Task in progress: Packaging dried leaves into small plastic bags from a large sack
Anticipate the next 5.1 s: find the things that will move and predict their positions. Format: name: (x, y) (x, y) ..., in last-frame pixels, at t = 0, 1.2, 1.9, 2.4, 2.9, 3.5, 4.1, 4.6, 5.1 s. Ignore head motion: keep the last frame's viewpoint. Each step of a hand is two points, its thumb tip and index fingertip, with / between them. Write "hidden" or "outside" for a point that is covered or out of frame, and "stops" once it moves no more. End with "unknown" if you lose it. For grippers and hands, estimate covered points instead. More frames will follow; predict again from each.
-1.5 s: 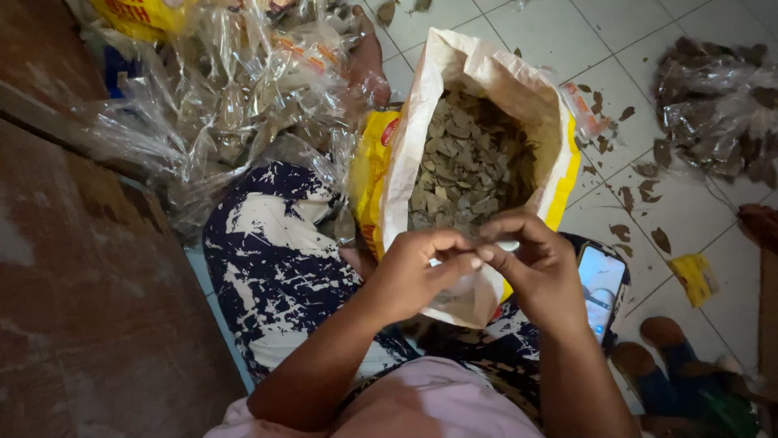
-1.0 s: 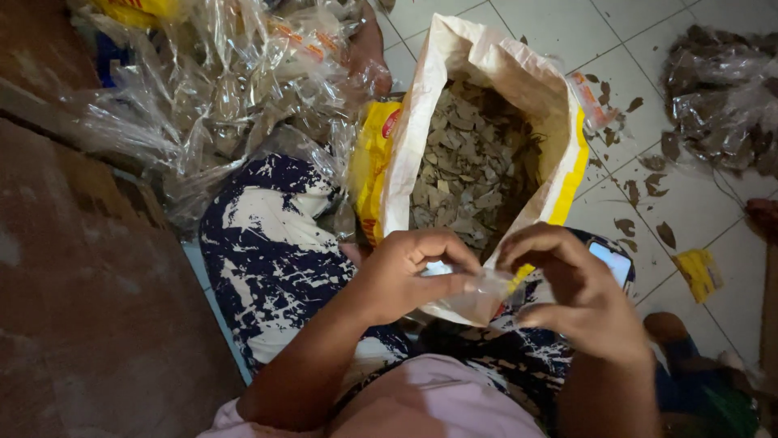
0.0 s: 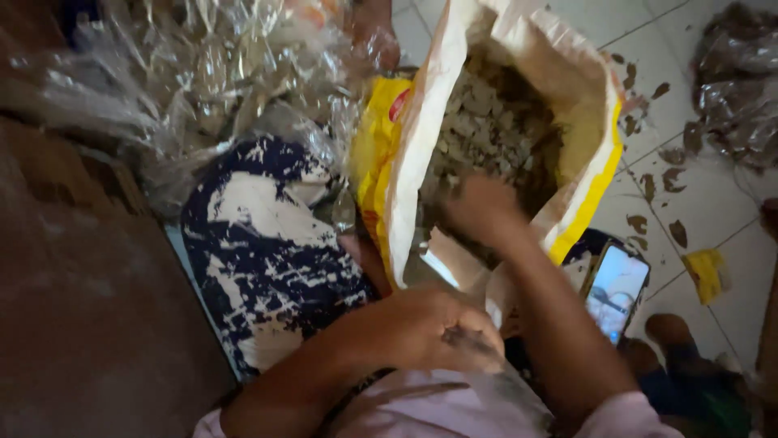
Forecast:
small clear plastic bag: (498, 383) (429, 123) (441, 147) (436, 144) (448, 156) (485, 173) (493, 174) (480, 164) (485, 161)
pale dried leaf: hidden hidden hidden hidden hidden (591, 137) (498, 174) hidden hidden
left hand: (496, 370)/(499, 364) (458, 138)/(448, 128) (464, 169)/(459, 154) (462, 165)/(456, 153) (472, 176)/(473, 156) (489, 198)/(491, 188) (496, 203)/(500, 189) (492, 191)/(477, 190) (497, 185)/(487, 179)
right hand: (437, 191)/(457, 193) (434, 225)/(440, 197) (441, 211)/(447, 182) (497, 226)/(506, 224) (512, 153)/(515, 144) (585, 142)/(576, 139) (583, 136)/(586, 117) (501, 181)/(510, 173) (508, 183)/(523, 160)

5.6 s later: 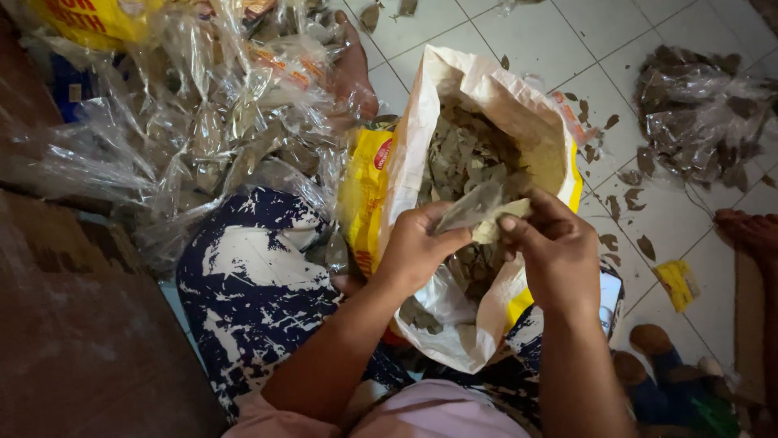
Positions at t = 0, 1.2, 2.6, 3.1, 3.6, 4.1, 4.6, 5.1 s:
small clear plastic bag: (469, 208) (464, 212) (478, 232) (480, 240) (484, 241) (441, 199) (460, 207) (479, 233)
broad dried leaf: (501, 220) (483, 220) hidden hidden hidden hidden hidden hidden
small bunch of dried leaves: hidden hidden (537, 224) (510, 232) hidden hidden hidden hidden
left hand: (475, 233)/(469, 217) (466, 232)/(459, 228) (489, 257)/(488, 245) (491, 270)/(488, 260) (487, 278)/(488, 263) (460, 229)/(459, 219) (479, 232)/(470, 224) (488, 267)/(492, 248)
right hand: (508, 222)/(519, 196) (519, 179)/(545, 142) (541, 225)/(551, 213) (515, 236)/(517, 215) (519, 236)/(526, 203) (481, 203)/(486, 206) (517, 207)/(517, 196) (562, 240)/(561, 218)

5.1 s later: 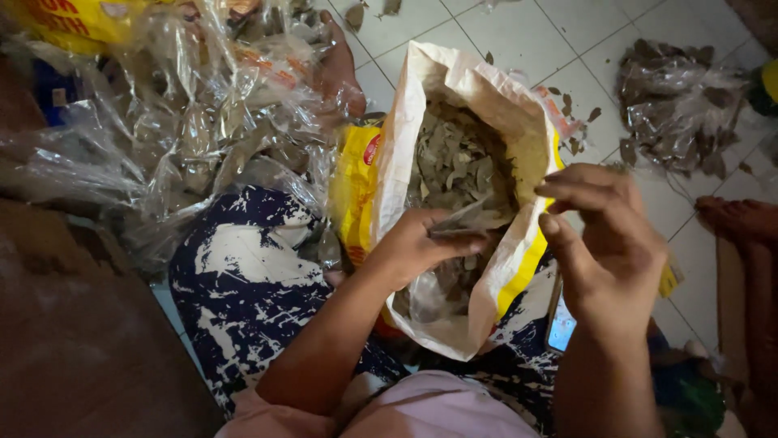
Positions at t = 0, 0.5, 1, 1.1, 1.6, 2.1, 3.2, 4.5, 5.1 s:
small clear plastic bag: (468, 220) (508, 217) (478, 249) (476, 256) (452, 265) (437, 232) (418, 212) (496, 219) (455, 222)
left hand: (478, 253)/(482, 235) (450, 254)/(478, 223) (468, 256)/(463, 276) (477, 273)/(483, 281) (478, 271)/(463, 284) (436, 188)/(469, 153) (440, 217)/(497, 205) (461, 226)/(475, 223) (460, 216)/(462, 201)
right hand: (546, 219)/(544, 198) (599, 212)/(571, 191) (508, 270)/(503, 262) (511, 273)/(495, 260) (458, 292)/(452, 277) (458, 240)/(462, 218) (470, 236)/(468, 233) (507, 217)/(505, 225) (473, 229)/(475, 210)

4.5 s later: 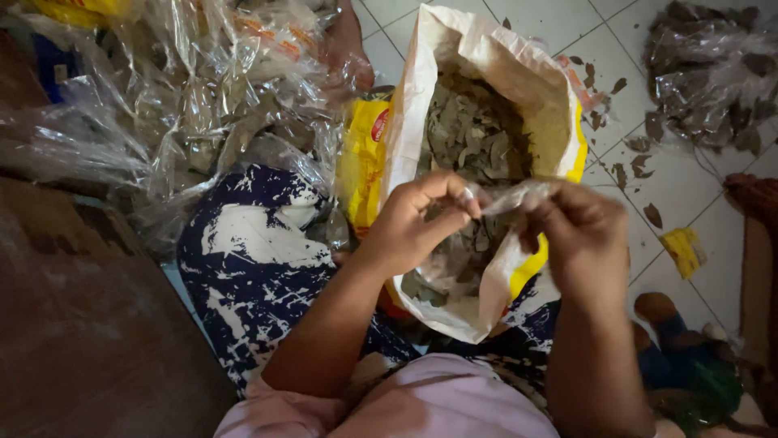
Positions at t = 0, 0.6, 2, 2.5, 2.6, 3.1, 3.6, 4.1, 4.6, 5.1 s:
small clear plastic bag: (508, 198) (463, 202) hidden hidden hidden hidden hidden hidden hidden hidden
small clear plastic bag: hidden hidden hidden (436, 220) (425, 229) (475, 214) (446, 177) (468, 225) (495, 259) (491, 291)
left hand: (470, 205)/(485, 202) (469, 195)/(472, 179) (385, 147)/(416, 161) (440, 179)/(450, 164) (432, 179)/(443, 163) (450, 212)/(428, 253) (454, 193)/(471, 187) (487, 237)/(488, 240) (479, 266)/(483, 253) (502, 357)/(522, 350)
right hand: (520, 195)/(517, 204) (483, 209)/(485, 188) (474, 170)/(476, 168) (435, 255)/(437, 245) (430, 268)/(431, 255) (480, 238)/(485, 234) (442, 288)/(438, 280) (479, 214)/(494, 220) (548, 283)/(531, 230) (566, 346)/(578, 365)

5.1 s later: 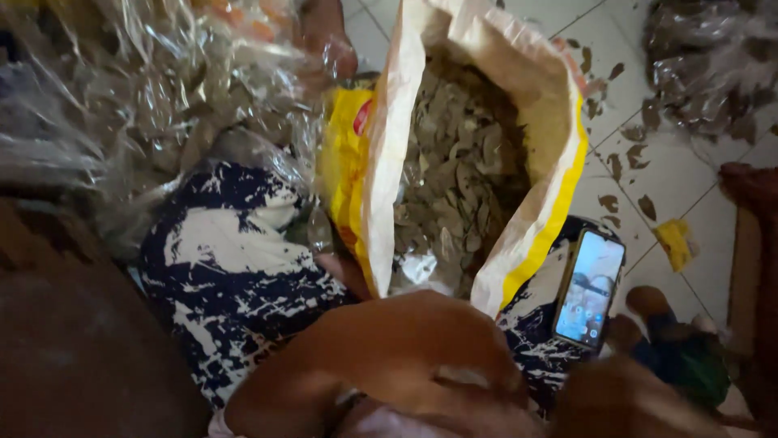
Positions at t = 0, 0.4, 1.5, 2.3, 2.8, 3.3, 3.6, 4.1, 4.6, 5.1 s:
small clear plastic bag: (483, 324) (480, 351) (460, 206) (471, 225) (476, 225) (472, 231) (476, 230) (466, 223) (435, 191) (446, 184)
small bunch of dried leaves: hidden hidden (576, 193) (549, 254) (546, 234) (536, 231) (521, 225) (474, 219) (440, 187) (452, 180)
left hand: (496, 416)/(517, 393) (468, 341)/(482, 331) (468, 226)/(470, 214) (481, 252)/(491, 230) (486, 267)/(494, 252) (483, 271)/(487, 262) (484, 273)/(493, 255) (477, 262)/(486, 237) (455, 226)/(443, 224) (460, 213)/(450, 208)
right hand: (564, 371)/(577, 394) (484, 116)/(473, 89) (584, 187)/(600, 179) (551, 252)/(574, 258) (530, 240)/(548, 233) (551, 230)/(559, 227) (532, 234)/(531, 225) (498, 224)/(507, 147) (452, 193)/(471, 198) (454, 192)/(463, 191)

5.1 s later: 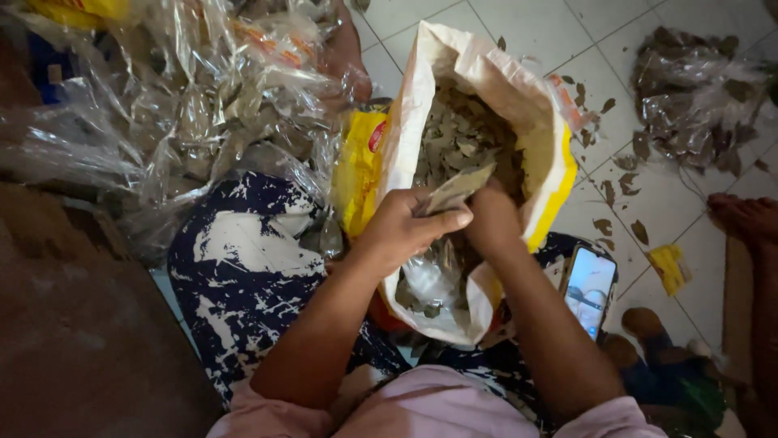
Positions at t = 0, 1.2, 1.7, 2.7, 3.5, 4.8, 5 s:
small clear plastic bag: (456, 192) (462, 189) (462, 196) (474, 231) (480, 260) (489, 236) (499, 225)
dried leaf: hidden (489, 209) (513, 207) (504, 226) hidden hidden hidden
left hand: (467, 218)/(458, 215) (468, 213)/(460, 225) (475, 225)/(471, 201) (484, 258)/(485, 239) (489, 288)/(497, 267) (484, 255)/(465, 283) (490, 250)/(473, 268)
right hand: (458, 204)/(466, 205) (478, 218)/(503, 187) (518, 206)/(529, 195) (520, 235)/(525, 226) (515, 258)/(487, 243) (517, 227)/(521, 245) (527, 222)/(532, 214)

